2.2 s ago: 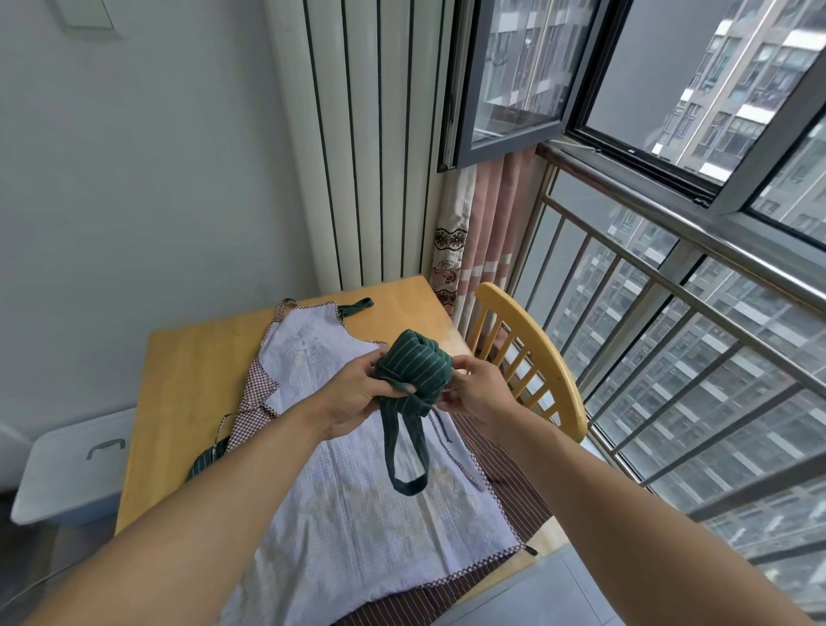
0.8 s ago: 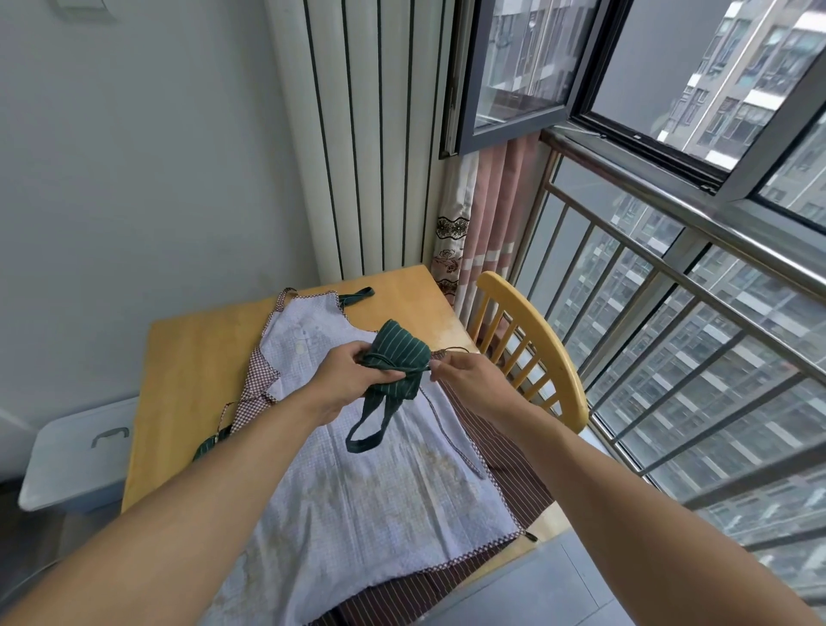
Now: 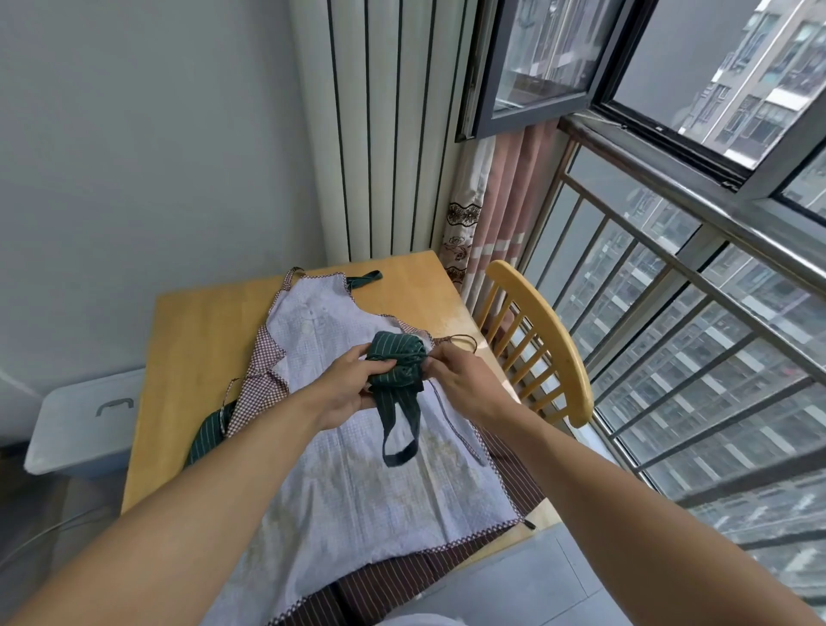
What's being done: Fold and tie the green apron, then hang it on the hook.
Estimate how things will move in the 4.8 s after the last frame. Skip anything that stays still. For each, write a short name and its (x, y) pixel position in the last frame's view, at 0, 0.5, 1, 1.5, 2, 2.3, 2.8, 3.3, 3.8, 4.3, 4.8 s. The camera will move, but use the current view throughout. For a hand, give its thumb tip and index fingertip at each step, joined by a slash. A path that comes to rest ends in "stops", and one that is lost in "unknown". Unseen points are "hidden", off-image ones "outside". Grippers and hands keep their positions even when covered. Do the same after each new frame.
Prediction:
rolled green striped apron: (395, 364) (394, 360) (401, 358) (403, 357) (399, 355) (409, 383) (384, 340) (398, 350) (411, 366) (413, 407) (421, 394)
left hand: (393, 363)/(389, 351) (382, 362)/(395, 361) (382, 356)/(406, 358) (402, 345)/(415, 358) (408, 362)/(407, 355) (417, 398)/(411, 372) (388, 348)/(388, 338) (402, 360)/(401, 340) (400, 396)/(417, 358) (397, 432)/(413, 400) (417, 408)/(420, 377)
right hand: (425, 358)/(426, 374) (437, 348)/(430, 360) (430, 370)/(436, 379) (420, 371)/(423, 379) (435, 339)/(434, 352) (455, 299)/(437, 323) (436, 358)/(435, 374) (430, 357)/(423, 367) (434, 376)/(428, 381) (418, 356)/(416, 384) (421, 373)/(417, 359)

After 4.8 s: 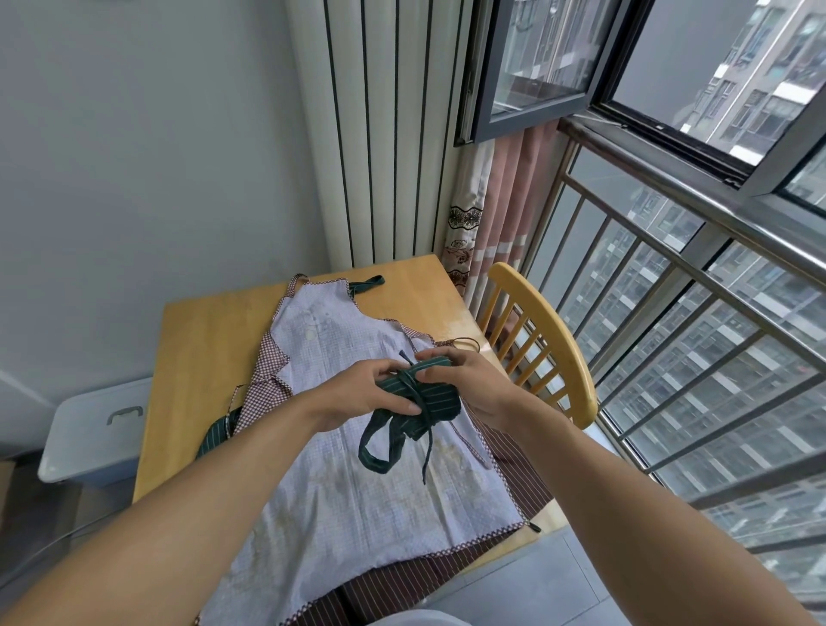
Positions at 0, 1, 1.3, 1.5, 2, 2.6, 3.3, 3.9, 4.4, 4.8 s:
rolled green striped apron: (421, 398) (410, 422) (403, 425) (391, 400) (393, 376) (394, 378) (411, 417) (382, 352) (389, 356) (384, 367)
left hand: (416, 411)/(420, 381) (409, 418)/(412, 396) (401, 418)/(408, 404) (382, 394)/(390, 397) (385, 368)/(392, 373) (382, 366)/(402, 376) (412, 402)/(412, 393) (367, 348)/(376, 353) (382, 366)/(371, 350) (369, 358)/(368, 349)
right hand: (419, 377)/(416, 363) (451, 334)/(448, 353) (470, 316)/(458, 326) (499, 329)/(489, 333) (430, 380)/(423, 384) (421, 417)/(422, 438) (440, 394)/(431, 399) (434, 404)/(424, 419) (415, 379)/(432, 401) (448, 358)/(430, 379)

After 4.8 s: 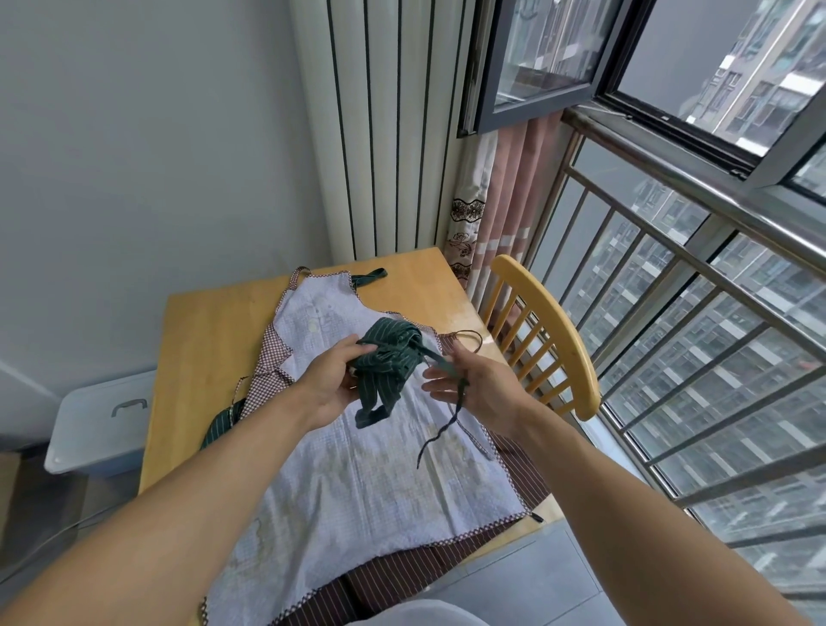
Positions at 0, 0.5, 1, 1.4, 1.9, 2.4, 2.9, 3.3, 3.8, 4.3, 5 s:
rolled green striped apron: (387, 358) (388, 346) (392, 367) (429, 385) (400, 328) (432, 426) (413, 408) (395, 350) (408, 377) (393, 394) (387, 492)
left hand: (372, 349)/(371, 341) (376, 337)/(363, 330) (390, 359)/(380, 343) (416, 379)/(418, 339) (387, 331)/(395, 326) (418, 410)/(445, 398) (403, 390)/(399, 394) (375, 365)/(378, 343) (387, 397)/(385, 363) (355, 398)/(372, 376) (371, 497)/(374, 472)
right hand: (452, 349)/(433, 369) (432, 366)/(432, 384) (429, 390)/(438, 384) (419, 337)/(426, 341) (451, 336)/(422, 361) (436, 443)/(438, 443) (407, 362)/(416, 380) (434, 376)/(440, 391) (437, 377)/(420, 370) (418, 373)/(411, 365) (408, 472)/(408, 468)

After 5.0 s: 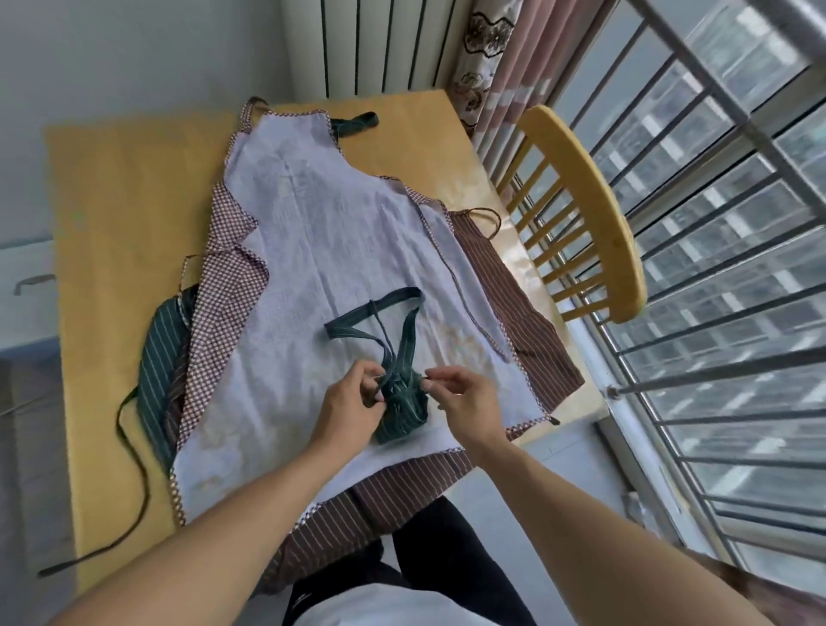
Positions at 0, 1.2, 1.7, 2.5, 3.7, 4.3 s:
rolled green striped apron: (400, 403) (413, 394) (415, 385) (426, 399) stops
left hand: (378, 406)/(383, 379) (428, 407)/(433, 391) (446, 389)/(438, 388) (426, 370)/(425, 388) (414, 351)/(415, 372) (409, 361)/(413, 378)
right hand: (426, 381)/(427, 377) (459, 397)/(455, 384) (460, 390)/(445, 385) (458, 370)/(459, 384) (443, 359)/(449, 361) (443, 373)/(441, 377)

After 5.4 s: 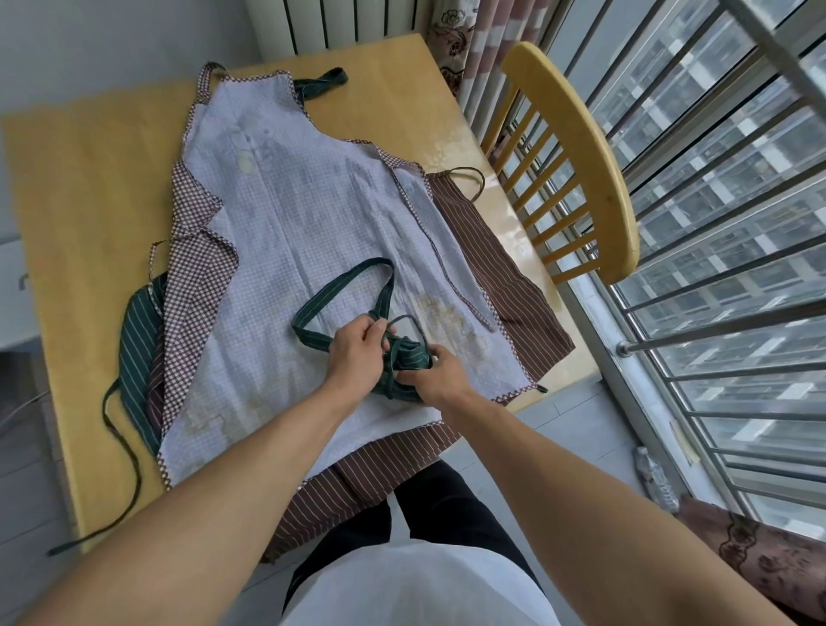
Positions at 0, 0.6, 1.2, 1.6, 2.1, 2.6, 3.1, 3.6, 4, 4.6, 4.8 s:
left hand: (377, 318)/(391, 337) (400, 339)/(407, 358) (400, 334)/(411, 348) (403, 336)/(417, 344) (406, 343)/(414, 340) (388, 358)/(394, 357) (363, 375)/(367, 383) (361, 356)/(358, 375) (416, 358)/(411, 366) (409, 372)/(413, 362) (410, 371)/(418, 379)
right hand: (395, 375)/(420, 353) (398, 380)/(431, 364) (418, 370)/(414, 371) (403, 365)/(404, 362) (428, 349)/(422, 344) (439, 362)/(462, 383) (466, 356)/(486, 383) (477, 347)/(487, 372) (417, 359)/(422, 367) (422, 373)/(417, 370) (410, 375)/(404, 372)

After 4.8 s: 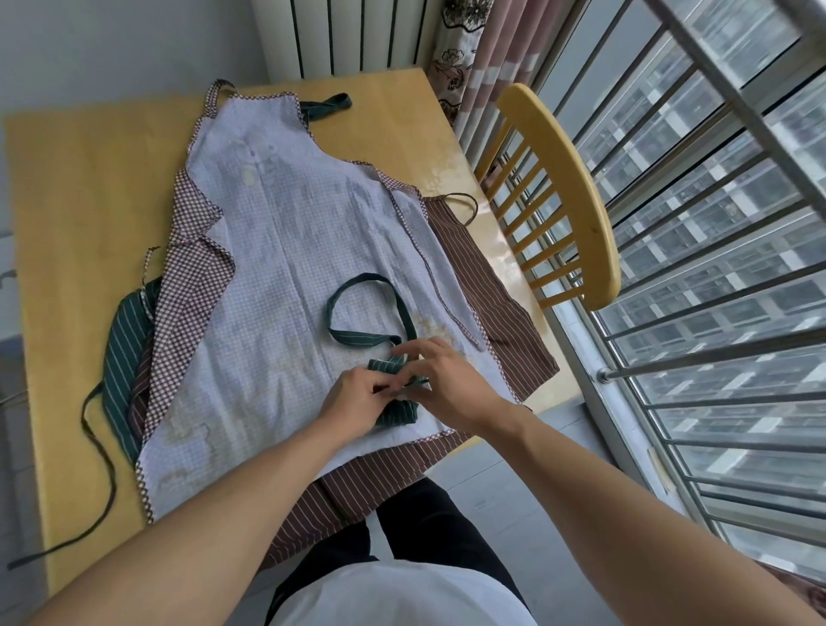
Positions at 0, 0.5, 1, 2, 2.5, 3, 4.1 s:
left hand: (399, 386)/(407, 395) (404, 388)/(405, 388) (401, 385)/(402, 384) (365, 386)/(361, 393) (368, 395)/(365, 405) (398, 396)/(397, 402) (384, 394)/(374, 397)
right hand: (400, 390)/(395, 387) (409, 384)/(422, 378) (410, 393)/(402, 385) (450, 395)/(433, 397) (418, 398)/(424, 402) (434, 385)/(432, 384) (429, 403)/(442, 377)

